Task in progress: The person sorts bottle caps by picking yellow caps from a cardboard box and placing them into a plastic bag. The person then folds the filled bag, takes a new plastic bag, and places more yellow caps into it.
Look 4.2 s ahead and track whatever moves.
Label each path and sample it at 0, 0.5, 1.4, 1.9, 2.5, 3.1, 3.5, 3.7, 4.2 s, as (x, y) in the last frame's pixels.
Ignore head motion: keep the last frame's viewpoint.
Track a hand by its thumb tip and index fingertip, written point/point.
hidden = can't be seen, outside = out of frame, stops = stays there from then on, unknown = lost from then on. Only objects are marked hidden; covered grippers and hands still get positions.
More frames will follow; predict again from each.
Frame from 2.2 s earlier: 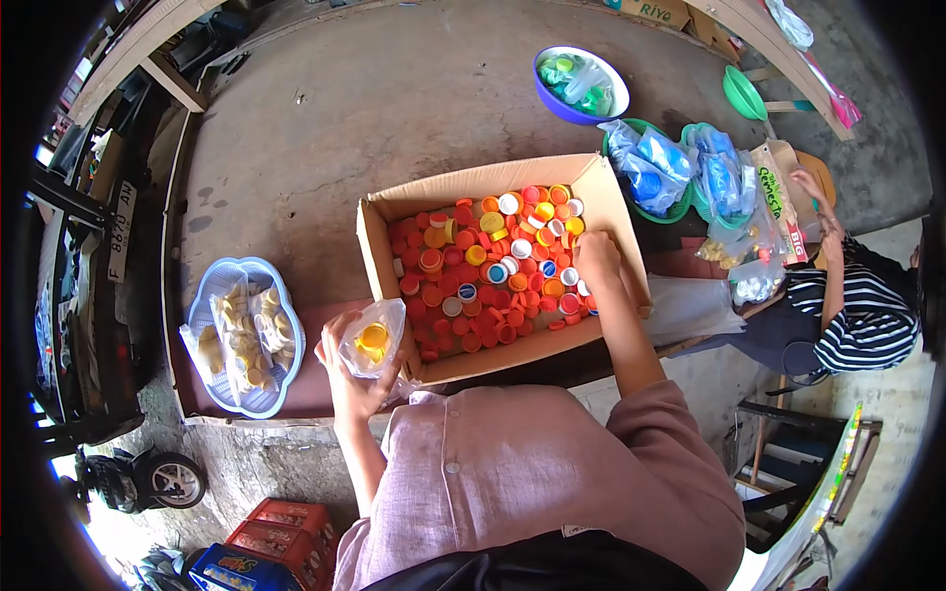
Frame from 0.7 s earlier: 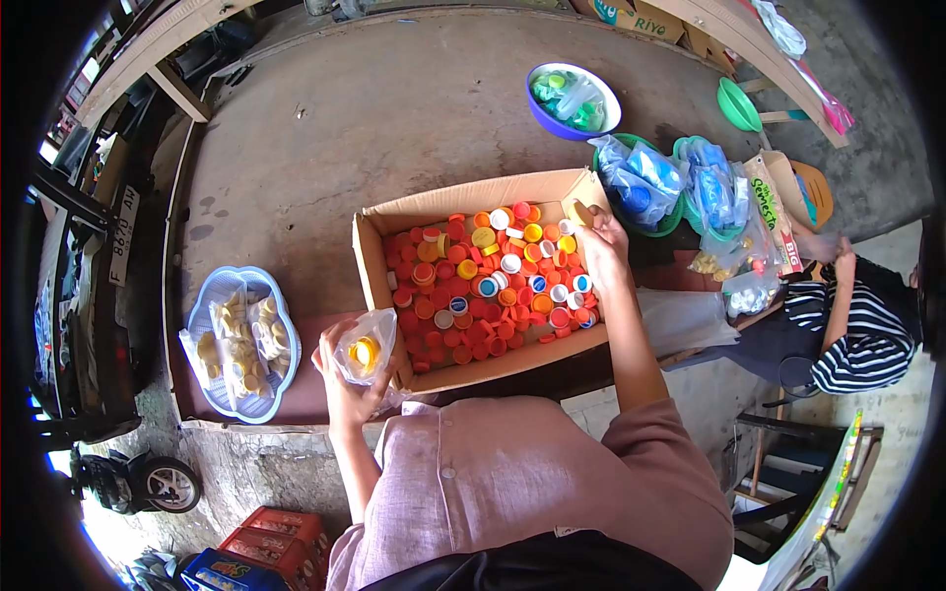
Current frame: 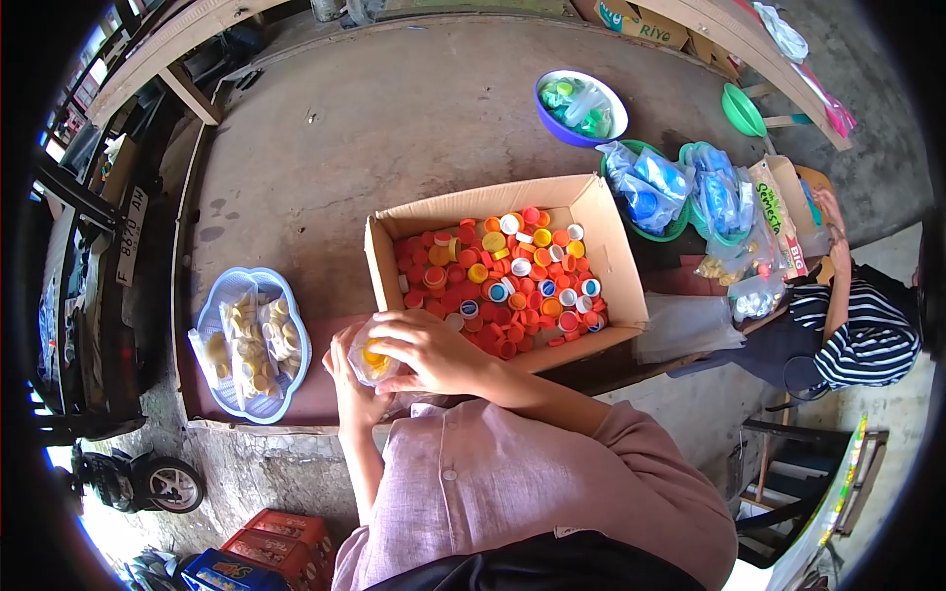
yellow bottle cap: (494, 241) (491, 242) (371, 355) hidden hidden hidden hidden hidden hidden
yellow bottle cap: (454, 248) (454, 248) (454, 248) (455, 240) (378, 352) hidden hidden hidden hidden
yellow bottle cap: (501, 254) (501, 254) (501, 254) (501, 254) (501, 254) (382, 327) hidden hidden hidden
yellow bottle cap: (477, 273) (477, 273) (477, 273) (477, 273) (477, 273) (477, 273) (473, 274) (464, 276) (433, 280)
right hand: (383, 372)/(381, 340) (489, 244)/(492, 231) (383, 358)/(381, 354) (451, 240)/(459, 228) (435, 287)/(431, 274) (398, 329)/(403, 320) (462, 273)/(461, 260) (476, 272)/(471, 262) (432, 296)/(434, 272)

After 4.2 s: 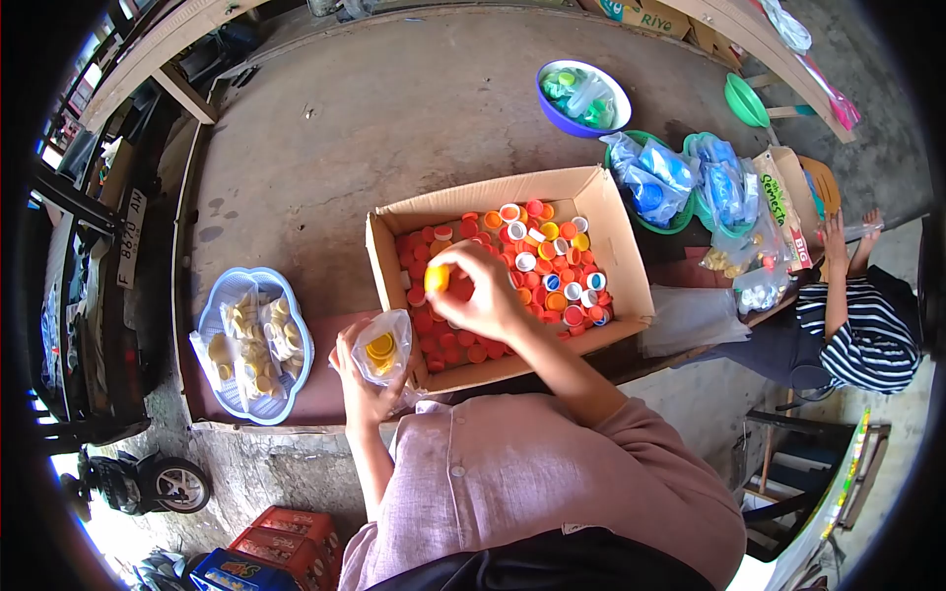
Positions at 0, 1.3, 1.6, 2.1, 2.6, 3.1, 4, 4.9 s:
yellow bottle cap: (550, 230) (380, 348) hidden hidden hidden hidden hidden hidden
yellow bottle cap: (581, 241) (581, 241) (575, 240) (505, 280) (380, 351) (380, 341) hidden hidden
yellow bottle cap: hidden hidden hidden hidden hidden (558, 252) (490, 339) (499, 330)
left hand: (410, 361)/(367, 320) (409, 358)/(368, 319) (411, 359)/(369, 318) (407, 357)/(368, 316) (408, 359)/(363, 315) (412, 369)/(342, 312) (498, 355)/(487, 324) (494, 352)/(495, 325)
right hand: (435, 294)/(437, 269) (463, 276)/(459, 268) (577, 237)/(577, 223) (573, 214)/(570, 214) (398, 390)/(379, 334) (540, 247)/(541, 227) (496, 338)/(498, 339) (502, 333)/(500, 315)

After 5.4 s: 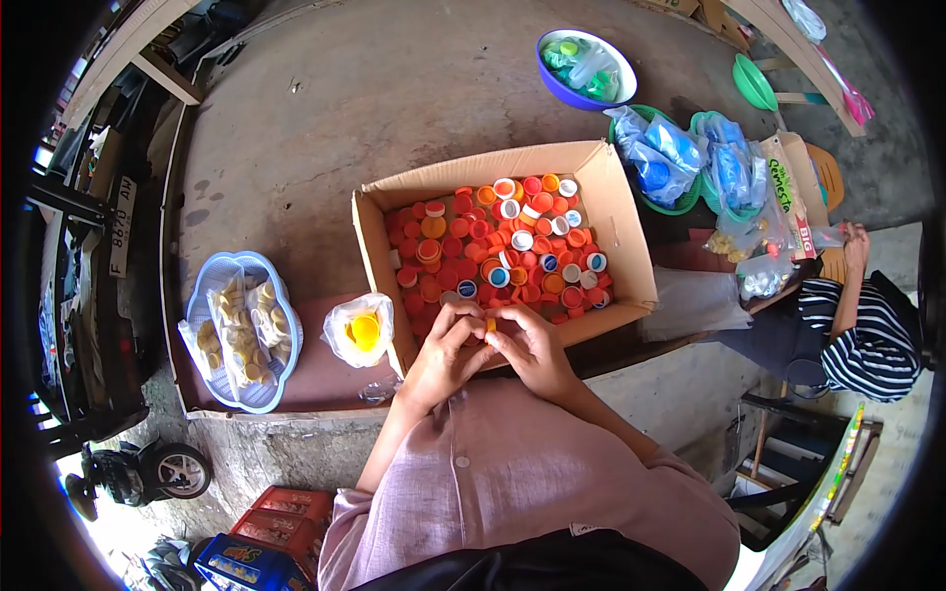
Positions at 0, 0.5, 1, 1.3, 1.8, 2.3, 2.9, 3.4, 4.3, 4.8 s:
yellow bottle cap: (491, 324) (504, 317) (575, 268) (469, 273) (358, 330) hidden hidden hidden hidden hidden
left hand: (494, 347)/(484, 325) (495, 340)/(483, 308) (348, 374)/(269, 325) (387, 354)/(324, 293) (383, 344)/(336, 299) (382, 349)/(333, 310) (382, 345)/(333, 308) (379, 346)/(332, 310) (374, 339)/(327, 305) (377, 338)/(331, 303)
right hand: (491, 332)/(491, 308) (510, 319)/(514, 292) (574, 278)/(574, 243) (466, 291)/(476, 262) (444, 293)/(443, 276) (475, 312)/(454, 280) (513, 256)/(498, 217) (506, 285)/(492, 268) (481, 307)/(447, 242) (495, 317)/(461, 261)

